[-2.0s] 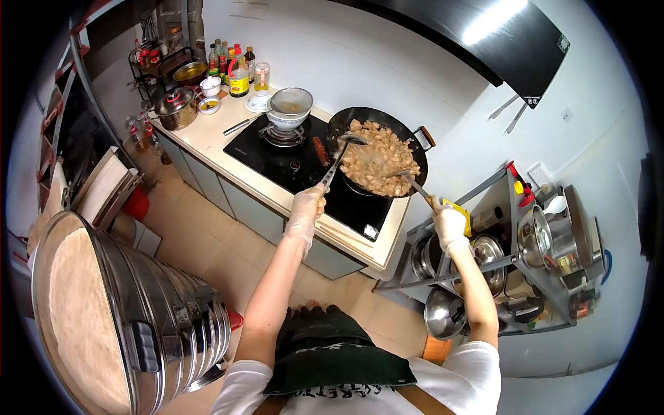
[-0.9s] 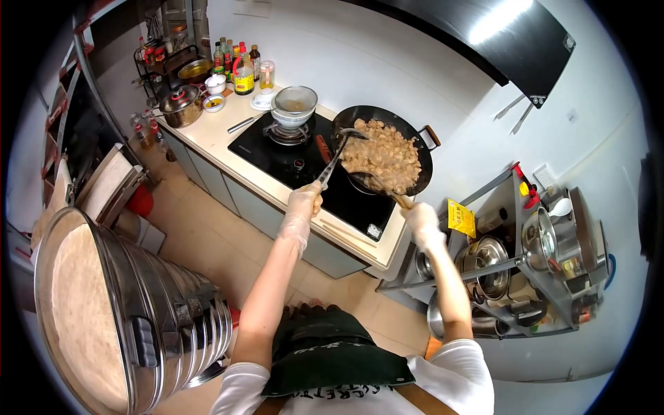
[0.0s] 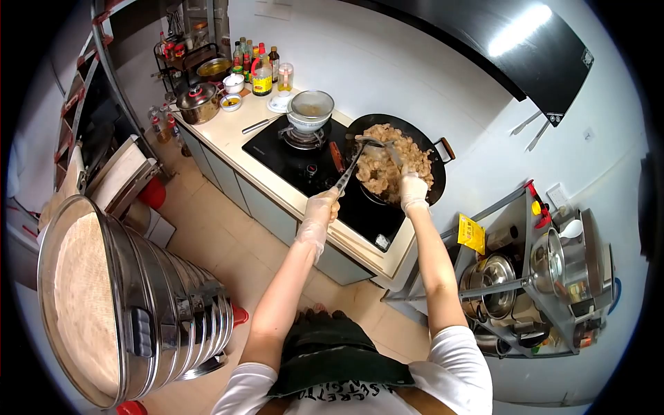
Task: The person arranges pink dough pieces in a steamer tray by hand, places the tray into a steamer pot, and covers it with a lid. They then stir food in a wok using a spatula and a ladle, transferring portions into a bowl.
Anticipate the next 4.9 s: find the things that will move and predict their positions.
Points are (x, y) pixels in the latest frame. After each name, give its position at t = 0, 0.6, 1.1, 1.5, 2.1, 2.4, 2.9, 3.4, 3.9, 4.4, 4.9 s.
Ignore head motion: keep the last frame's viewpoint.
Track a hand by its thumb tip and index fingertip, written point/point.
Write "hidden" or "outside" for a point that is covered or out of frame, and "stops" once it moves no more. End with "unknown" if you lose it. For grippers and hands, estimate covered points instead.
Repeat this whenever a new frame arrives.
steel ladle: (352, 166) (353, 163) (358, 164) (357, 165) (382, 173) (388, 179) (382, 177) (380, 179) (372, 189) (355, 167) (356, 165)
wooden-handled metal spatula: (399, 162) (398, 160) (424, 162) (439, 175) (429, 177) (420, 186) (418, 191) (414, 197) (419, 193) (447, 210) (414, 192)
left hand: (335, 186)/(344, 195) (336, 187)/(341, 195) (340, 188)/(347, 197) (338, 192)/(344, 201) (366, 195)/(369, 202) (378, 196)/(378, 207) (369, 199)/(371, 209) (368, 210)/(368, 213) (357, 210)/(358, 213) (335, 195)/(339, 203) (335, 195)/(339, 202)
right hand: (410, 181)/(408, 164) (416, 181)/(410, 161) (435, 172)/(437, 176) (447, 189)/(446, 194) (436, 203)/(436, 198) (425, 219)/(433, 207) (424, 222)/(429, 211) (422, 226)/(418, 222) (424, 227)/(425, 220) (463, 239)/(466, 223) (422, 214)/(427, 203)

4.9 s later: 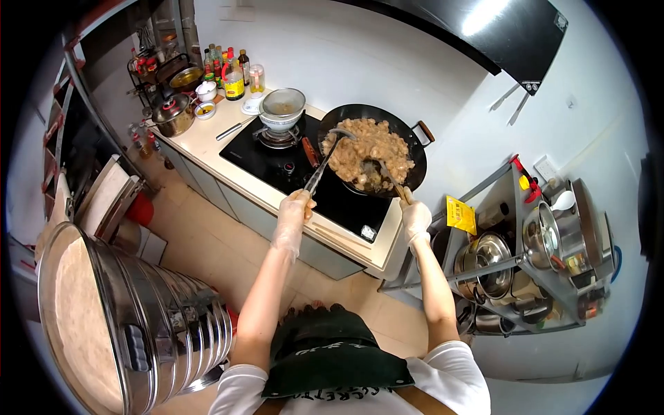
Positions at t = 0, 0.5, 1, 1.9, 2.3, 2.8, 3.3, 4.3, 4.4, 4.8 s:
steel ladle: (326, 159) (325, 158) (321, 162) (344, 172) (340, 163) (339, 159) (327, 157) (328, 151) (327, 152) (334, 152)
wooden-handled metal spatula: (392, 179) (391, 149) (412, 167) (390, 183) (406, 173) (413, 167) (404, 154) (380, 154) (390, 161) (403, 176)
left hand: (307, 191)/(313, 198) (308, 190)/(312, 196) (306, 194)/(312, 199) (331, 207)/(330, 206) (326, 200)/(332, 201) (326, 190)/(333, 194) (315, 192)/(322, 198) (315, 186)/(320, 187) (314, 187)/(320, 188) (318, 186)/(326, 189)
right hand: (403, 201)/(407, 189) (399, 166)/(403, 156) (431, 190)/(431, 175) (401, 205)/(406, 193) (418, 196)/(422, 184) (422, 187)/(425, 172) (413, 171)/(415, 165) (406, 171)/(394, 153) (414, 179)/(407, 163) (420, 196)/(422, 184)

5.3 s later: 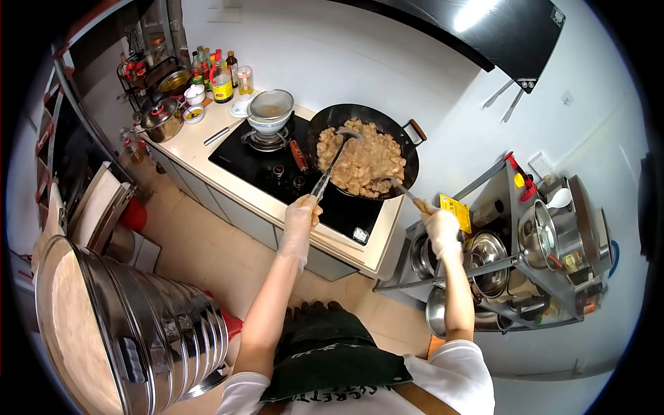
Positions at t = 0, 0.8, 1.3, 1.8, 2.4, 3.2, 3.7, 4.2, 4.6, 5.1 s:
steel ladle: (334, 161) (325, 153) (319, 153) (315, 156) (324, 165) (339, 201) (344, 203) (337, 219) (336, 220) (339, 201)
wooden-handled metal spatula: (407, 192) (377, 174) (374, 183) (392, 183) (415, 188) (394, 197) stops
left hand: (314, 195)/(321, 201) (307, 191)/(313, 192) (303, 190)/(312, 196) (301, 189)/(308, 194) (308, 199)/(316, 204) (331, 229)/(335, 238) (352, 218)/(354, 226) (345, 233)/(348, 241) (313, 276)/(318, 274) (236, 330)/(242, 330)
right hand: (424, 212)/(427, 209) (380, 190)/(377, 191) (386, 212)/(388, 195) (411, 210)/(410, 191) (429, 215)/(431, 198) (410, 223)/(415, 208) (387, 295)/(388, 279) (351, 336)/(351, 327) (366, 280)/(366, 261) (344, 222)/(346, 219)

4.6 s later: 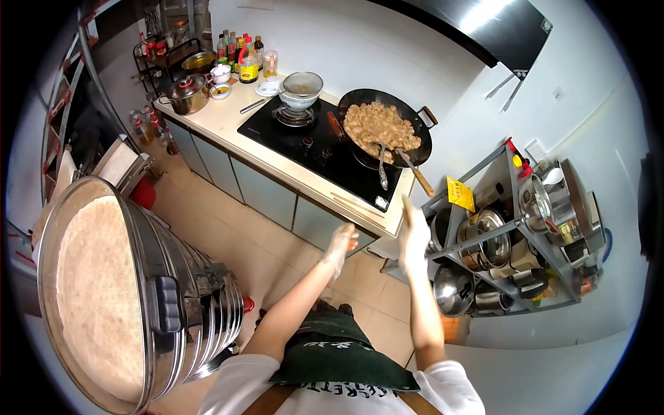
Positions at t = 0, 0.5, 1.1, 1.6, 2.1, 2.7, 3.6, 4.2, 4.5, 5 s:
steel ladle: (382, 166) (379, 156) (388, 116) (388, 116) (392, 123) (389, 123) (388, 117) (376, 111) stops
left hand: (351, 224)/(353, 226) (265, 290)/(270, 291) (257, 257)/(260, 256) (256, 215)/(261, 216) (249, 179)/(254, 183) (242, 195)/(250, 200) (239, 204)/(243, 209) (236, 209)/(244, 215) (237, 214)/(245, 221) (237, 216)/(243, 221)
right hand: (406, 218)/(407, 200) (379, 177)/(381, 175) (406, 123)/(404, 121) (411, 122)/(409, 124) (415, 131)/(411, 133) (413, 131)/(411, 134) (414, 129)/(411, 130) (404, 121)/(401, 125) (402, 118)/(399, 122) (404, 116)/(401, 117)

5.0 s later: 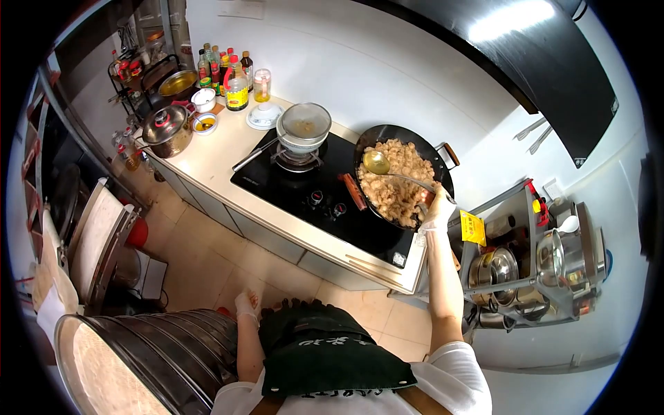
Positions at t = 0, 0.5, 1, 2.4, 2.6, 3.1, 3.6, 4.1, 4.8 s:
steel ladle: (405, 177) (396, 142) (336, 121) (413, 172) (406, 177) (392, 180) (396, 186) (397, 181) (379, 170)
left hand: (245, 285)/(252, 291) (239, 286)/(249, 291) (229, 288)/(236, 290) (206, 262)/(210, 256) (201, 250)/(203, 247) (180, 219)/(189, 214) (170, 229)/(180, 230) (180, 229)/(192, 230) (175, 230)/(190, 230)
right hand: (438, 184)/(434, 184) (432, 144)/(428, 144) (368, 118)/(363, 120) (427, 185)/(428, 182) (417, 188)/(419, 186) (408, 191)/(406, 192) (411, 203)/(408, 202) (414, 198)/(412, 197) (399, 191)/(397, 189)

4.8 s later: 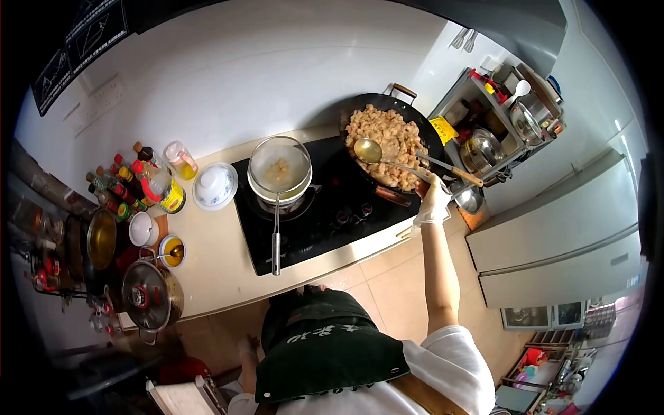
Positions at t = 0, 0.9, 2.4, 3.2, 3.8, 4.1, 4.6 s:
steel ladle: (399, 165) (353, 153) (416, 158) (413, 165) (414, 160) (417, 154) (409, 168)
right hand: (433, 174)/(427, 172) (401, 157)/(396, 157) (433, 168)/(431, 164) (436, 173)/(431, 170) (432, 172)/(430, 166) (432, 168)/(430, 163) (437, 176)/(431, 174)

